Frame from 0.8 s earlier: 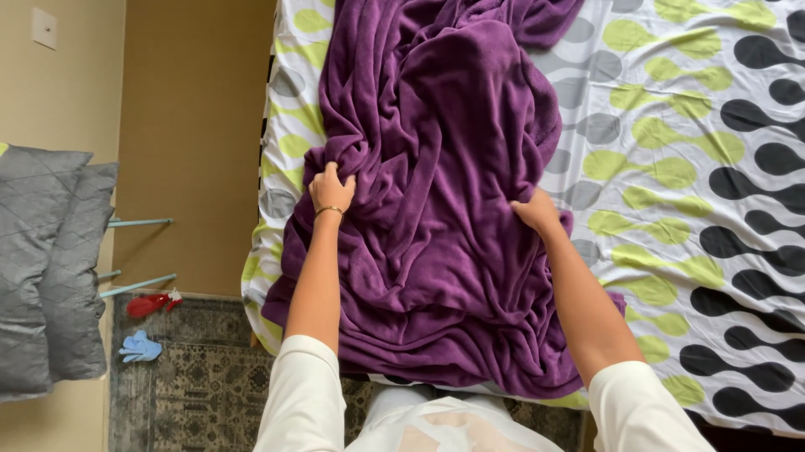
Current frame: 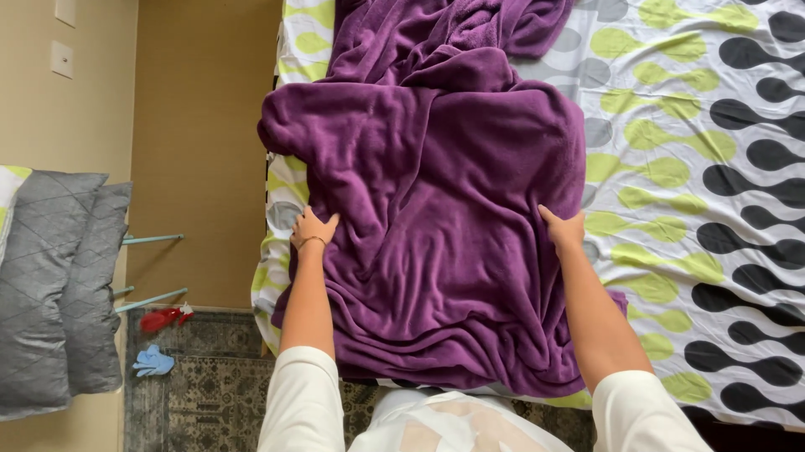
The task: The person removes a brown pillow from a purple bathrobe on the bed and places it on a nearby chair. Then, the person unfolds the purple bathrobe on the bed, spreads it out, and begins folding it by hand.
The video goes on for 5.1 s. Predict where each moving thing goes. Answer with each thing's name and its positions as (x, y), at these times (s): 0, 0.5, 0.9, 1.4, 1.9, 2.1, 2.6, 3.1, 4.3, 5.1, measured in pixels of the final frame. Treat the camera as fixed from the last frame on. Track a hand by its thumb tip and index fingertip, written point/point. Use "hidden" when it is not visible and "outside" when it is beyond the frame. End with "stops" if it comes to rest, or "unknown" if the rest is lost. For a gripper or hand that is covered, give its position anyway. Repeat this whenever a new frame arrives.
purple fleece bathrobe: (434, 207) (441, 205) (432, 210) (446, 221) (436, 212) (433, 214) (438, 206) (416, 186) (427, 203) (442, 202)
left hand: (333, 213)/(308, 207) (251, 219)/(242, 221) (339, 245)/(306, 243) (312, 194)/(301, 191) (342, 268)/(310, 271) (331, 273)/(323, 273) (315, 254)/(306, 246) (419, 282)/(415, 269) (537, 297)/(534, 284) (557, 305)/(559, 293)
right hand: (537, 206)/(567, 210) (596, 201)/(623, 201) (546, 254)/(570, 250) (598, 205)/(630, 195) (580, 297)/(616, 301) (568, 296)/(587, 300) (625, 273)/(611, 274) (570, 278)/(582, 276) (528, 314)/(538, 294) (566, 295)/(566, 288)

